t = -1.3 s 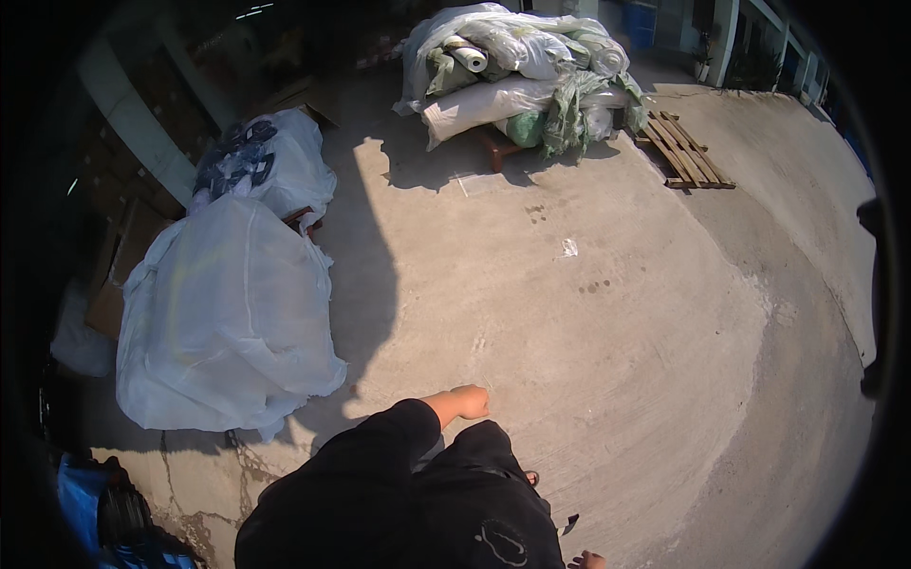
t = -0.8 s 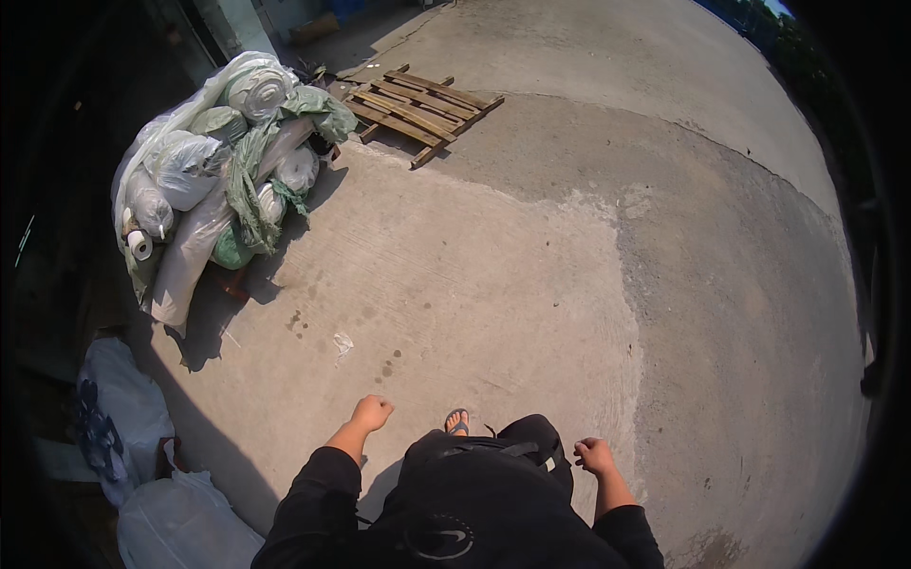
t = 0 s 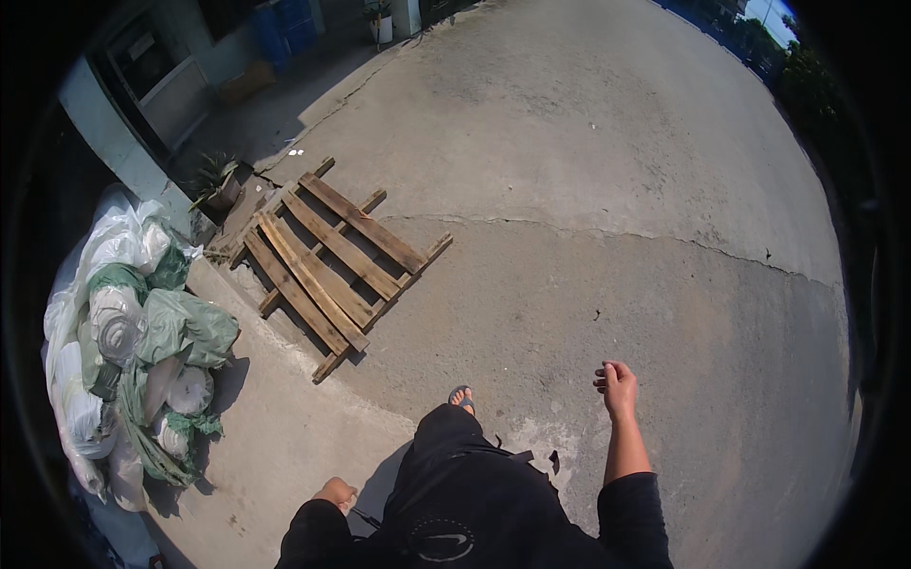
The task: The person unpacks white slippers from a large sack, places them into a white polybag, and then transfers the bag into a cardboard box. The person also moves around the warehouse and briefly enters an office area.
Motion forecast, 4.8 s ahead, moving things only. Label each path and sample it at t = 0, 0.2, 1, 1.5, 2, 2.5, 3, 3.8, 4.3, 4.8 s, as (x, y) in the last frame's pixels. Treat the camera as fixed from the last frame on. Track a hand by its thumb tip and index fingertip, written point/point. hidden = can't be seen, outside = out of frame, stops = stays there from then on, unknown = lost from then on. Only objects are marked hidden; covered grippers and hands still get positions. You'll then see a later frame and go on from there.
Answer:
aluminium door with glass panel: (157, 74) (157, 74) (157, 74) (157, 74) (157, 74) (157, 74) (146, 89) (166, 62) (166, 62) hidden
left hand: (356, 490)/(351, 499) (385, 297)/(383, 301) (356, 166)/(359, 173) (303, 115)/(301, 118) (229, 104)/(228, 109) (186, 118)/(189, 120) (158, 138)/(159, 139) (142, 123)/(141, 128) (142, 128)/(143, 132) (164, 129)/(164, 131)
right hand: (607, 365)/(602, 363) (582, 418)/(582, 421) (449, 73)/(452, 77) (364, 66)/(368, 67) (274, 59)/(277, 61) (215, 75)/(218, 76) (143, 112)/(142, 114) (158, 111)/(159, 111) (170, 115)/(172, 114) (168, 105)/(170, 106)

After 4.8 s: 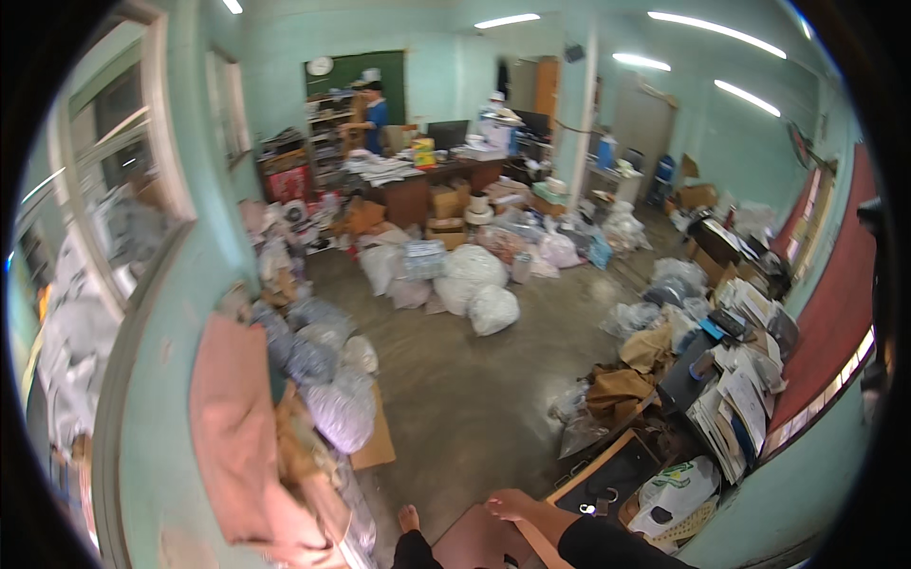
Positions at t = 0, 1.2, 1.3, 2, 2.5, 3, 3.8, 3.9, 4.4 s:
left hand: (417, 519)/(413, 519) (536, 247)/(532, 251) (573, 225)/(571, 229) (601, 209)/(598, 211) (628, 195)/(626, 197) (647, 195)/(643, 197) (623, 172)/(622, 174) (617, 166)/(615, 167) (595, 157)/(593, 159)
right hand: (490, 512)/(491, 510) (624, 318)/(622, 322) (622, 325)/(620, 330) (665, 218)/(664, 220) (664, 202)/(664, 205) (686, 215)/(687, 218) (650, 170)/(650, 171) (638, 167)/(637, 167) (598, 163)/(598, 164)

